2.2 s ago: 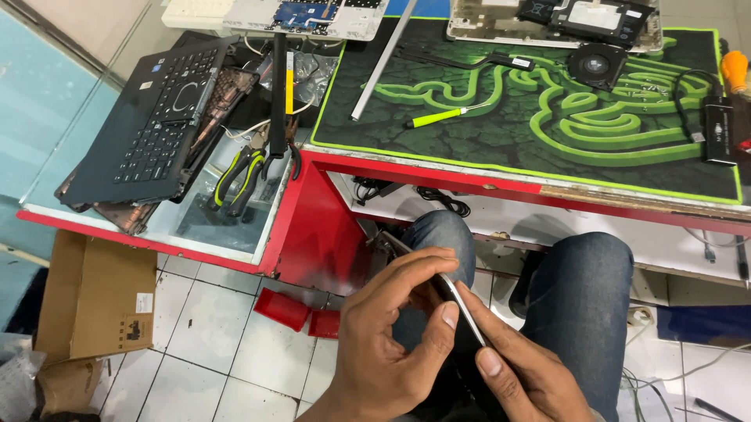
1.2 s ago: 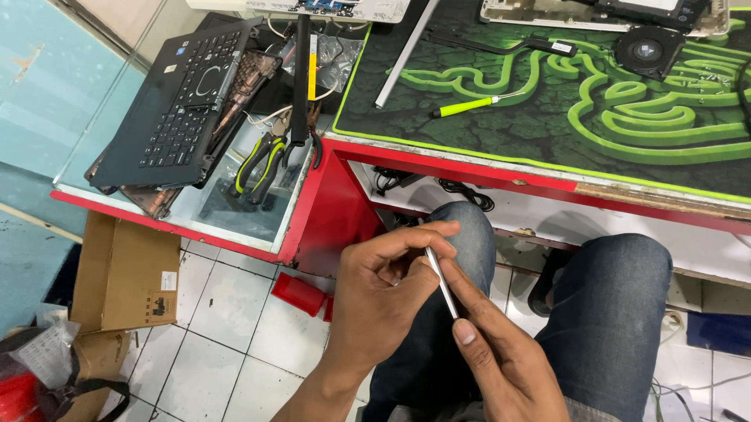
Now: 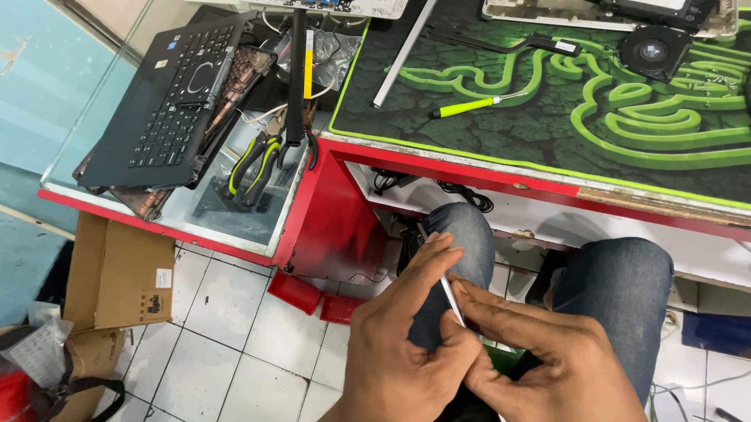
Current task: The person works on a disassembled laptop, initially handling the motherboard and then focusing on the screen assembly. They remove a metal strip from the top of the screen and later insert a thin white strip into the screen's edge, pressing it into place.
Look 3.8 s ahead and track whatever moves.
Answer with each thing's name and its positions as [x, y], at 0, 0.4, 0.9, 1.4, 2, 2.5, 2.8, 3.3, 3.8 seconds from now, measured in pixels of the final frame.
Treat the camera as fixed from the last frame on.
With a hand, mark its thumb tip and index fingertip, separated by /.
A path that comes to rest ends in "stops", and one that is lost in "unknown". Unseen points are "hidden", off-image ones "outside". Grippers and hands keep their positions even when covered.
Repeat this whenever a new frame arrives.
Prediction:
laptop screen assembly with dark bezel: [458, 322] [449, 317] [449, 322] [461, 335] [469, 335] [471, 340] [483, 346] [493, 346] [489, 345]
left hand: [441, 322]/[456, 250] [431, 309]/[452, 255] [431, 286]/[456, 246] [454, 309]/[450, 232] [486, 338]/[448, 229] [500, 334]/[438, 225] [544, 361]/[444, 231] [540, 377]/[451, 254] [565, 388]/[453, 269]
right hand: [464, 352]/[454, 294] [451, 336]/[447, 287] [453, 321]/[447, 285] [492, 343]/[464, 281] [493, 341]/[468, 291] [493, 330]/[465, 282] [499, 367]/[448, 271] [519, 394]/[472, 267] [510, 402]/[452, 257]

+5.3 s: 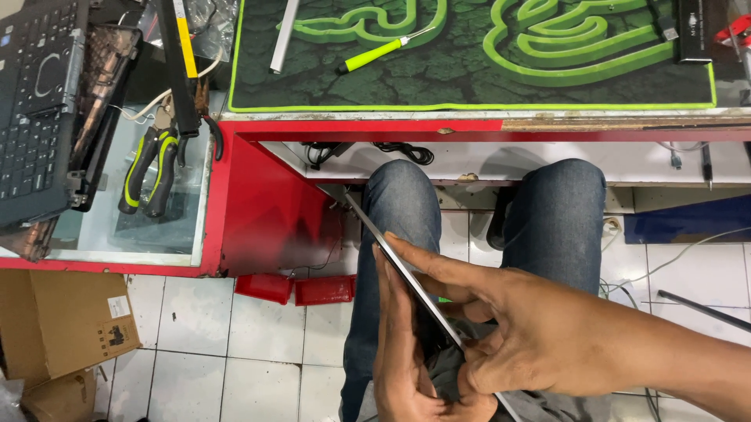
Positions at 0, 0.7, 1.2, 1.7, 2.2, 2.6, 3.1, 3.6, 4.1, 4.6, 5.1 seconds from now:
laptop screen assembly with dark bezel: [432, 314] [408, 295] [402, 297] [517, 283] [486, 296] [492, 293] [494, 300] [491, 291] [485, 287] [487, 289] [490, 292]
left hand: [466, 351]/[384, 266] [431, 338]/[421, 312] [390, 273]/[348, 220] [417, 202]/[406, 187] [398, 249]/[393, 217] [407, 225]/[403, 213] [400, 240]/[392, 232] [389, 227]/[391, 223] [386, 230]/[388, 233] [386, 232]/[388, 236] [382, 239]/[384, 244]
right hand: [477, 382]/[386, 239] [455, 350]/[385, 257] [485, 332]/[405, 247] [570, 275]/[473, 206] [454, 221]/[441, 228] [439, 231]/[440, 221] [432, 240]/[432, 225] [414, 236]/[412, 222] [394, 231]/[403, 235] stops

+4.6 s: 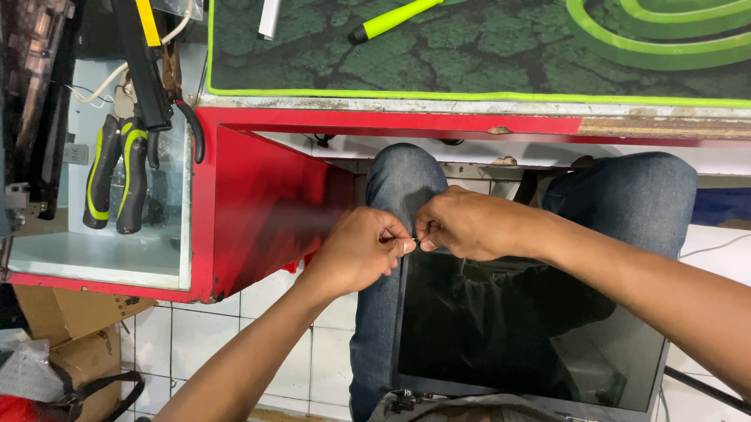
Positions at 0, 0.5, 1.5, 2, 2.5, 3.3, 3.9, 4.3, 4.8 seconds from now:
left hand: [409, 248]/[411, 250] [403, 252]/[405, 256] [431, 258]/[423, 252] [437, 257]/[425, 258] [440, 258]/[424, 259] [437, 248]/[420, 256] [444, 255]/[434, 262] [446, 255]/[441, 258] [455, 253]/[452, 262]
right hand: [416, 241]/[429, 247] [418, 241]/[432, 247] [459, 257]/[461, 240] [466, 262]/[466, 244] [455, 258]/[460, 239] [456, 256]/[469, 252] [451, 256]/[467, 256] [472, 266]/[481, 256] [480, 269]/[484, 254]

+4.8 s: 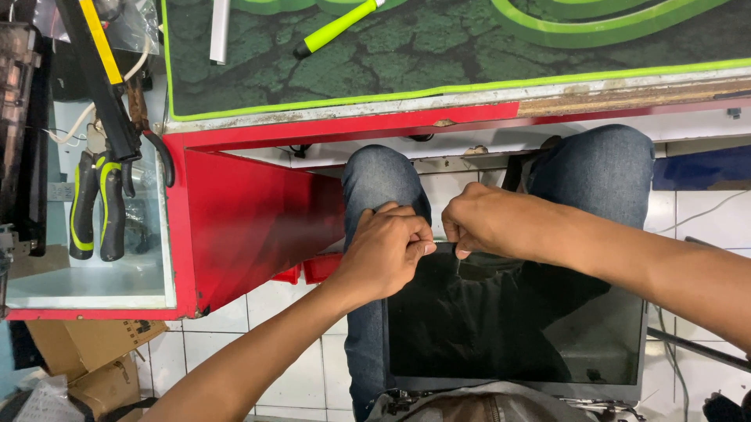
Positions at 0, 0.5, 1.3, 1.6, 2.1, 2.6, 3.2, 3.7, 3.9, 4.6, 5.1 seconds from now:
left hand: [427, 245]/[426, 254] [428, 245]/[425, 254] [418, 238]/[421, 245] [397, 250]/[390, 254] [398, 248]/[398, 256] [399, 249]/[397, 252] [397, 258]/[397, 256] [399, 258]/[396, 256] stops
right hand: [456, 257]/[459, 243] [474, 258]/[477, 243] [464, 254]/[468, 241] [433, 256]/[439, 247] [422, 253]/[433, 247] [416, 254]/[426, 252] stops

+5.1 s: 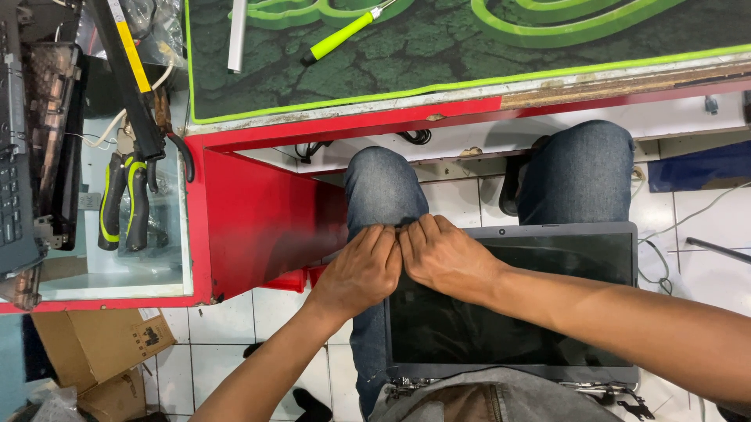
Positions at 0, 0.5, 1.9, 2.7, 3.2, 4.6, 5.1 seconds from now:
left hand: [401, 242]/[396, 243] [401, 245]/[398, 241] [380, 245]/[381, 239] [384, 265]/[386, 259] [385, 285]/[387, 278] [389, 258]/[386, 260] [388, 266]/[383, 256]
right hand: [413, 248]/[419, 241] [414, 250]/[421, 243] [404, 248]/[405, 234] [383, 240]/[392, 243] [378, 250]/[392, 252] [401, 249]/[391, 232] [401, 247]/[392, 232]

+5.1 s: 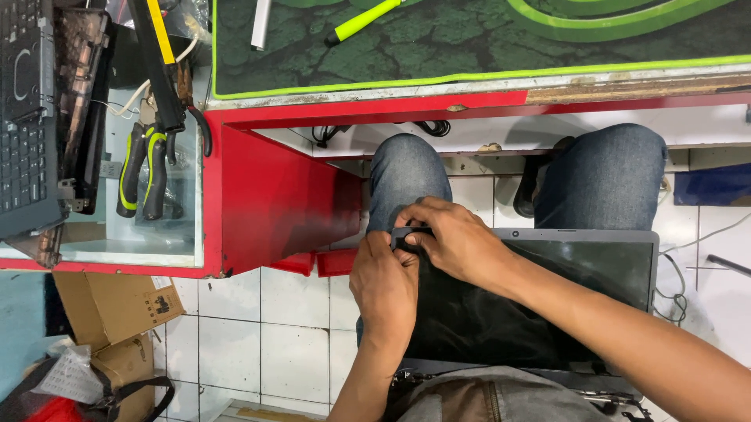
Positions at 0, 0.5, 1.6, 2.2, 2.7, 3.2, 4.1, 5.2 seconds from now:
left hand: [394, 255]/[390, 245] [397, 249]/[390, 246] [389, 290]/[387, 269] [392, 251]/[388, 249] [392, 255]/[388, 250] [390, 255]/[392, 255] [397, 256]/[390, 249] [398, 263]/[391, 260]
right hand: [409, 237]/[401, 222] [409, 239]/[402, 226] [410, 240]/[400, 231] [413, 241]/[401, 227] [408, 240]/[400, 225] [398, 242]/[399, 248] [400, 235]/[399, 242] [402, 240]/[425, 242]

